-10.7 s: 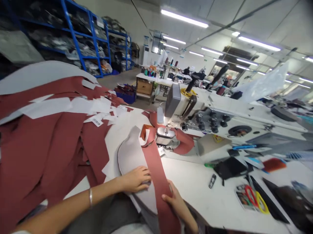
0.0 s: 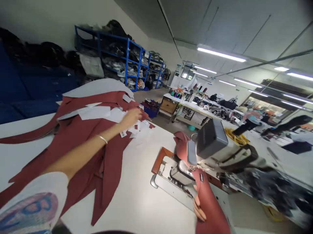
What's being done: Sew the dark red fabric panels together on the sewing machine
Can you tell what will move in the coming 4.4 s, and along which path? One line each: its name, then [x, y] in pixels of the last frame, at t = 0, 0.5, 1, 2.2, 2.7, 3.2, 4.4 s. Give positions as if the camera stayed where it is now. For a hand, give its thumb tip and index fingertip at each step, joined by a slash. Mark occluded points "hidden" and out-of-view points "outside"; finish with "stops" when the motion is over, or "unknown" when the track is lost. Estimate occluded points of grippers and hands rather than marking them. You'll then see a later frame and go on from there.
dark red fabric panel with grey backing: [98, 93] [126, 145] [157, 204] outside outside outside outside

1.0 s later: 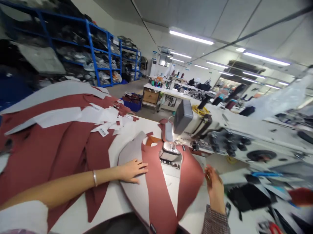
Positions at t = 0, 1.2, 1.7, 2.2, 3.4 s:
dark red fabric panel with grey backing: [149, 182] [162, 218] [159, 211] [159, 201] [169, 202]
right hand: [213, 168]/[208, 168] [162, 167]/[161, 166] [168, 159]/[167, 158] [168, 154]/[167, 157] [177, 149]/[176, 149]

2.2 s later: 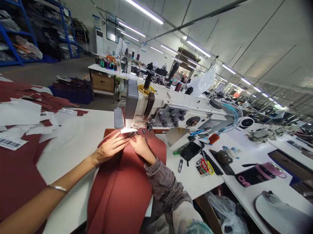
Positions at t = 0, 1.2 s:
dark red fabric panel with grey backing: [121, 185] [132, 180]
left hand: [119, 148]/[129, 145] [127, 144]/[134, 140]
right hand: [129, 139]/[129, 142] [138, 131]/[138, 132]

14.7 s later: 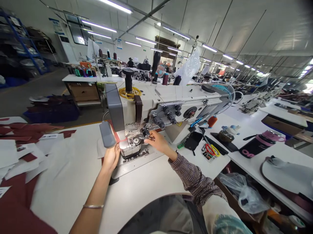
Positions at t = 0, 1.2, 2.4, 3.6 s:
small metal bobbin: hidden hidden [158, 196] [154, 214]
left hand: [117, 138]/[122, 141] [140, 142]/[137, 143] [157, 194]/[159, 194] [154, 213]/[156, 213]
right hand: [144, 140]/[148, 138] [152, 140]/[150, 136] [174, 203]/[177, 201] unknown

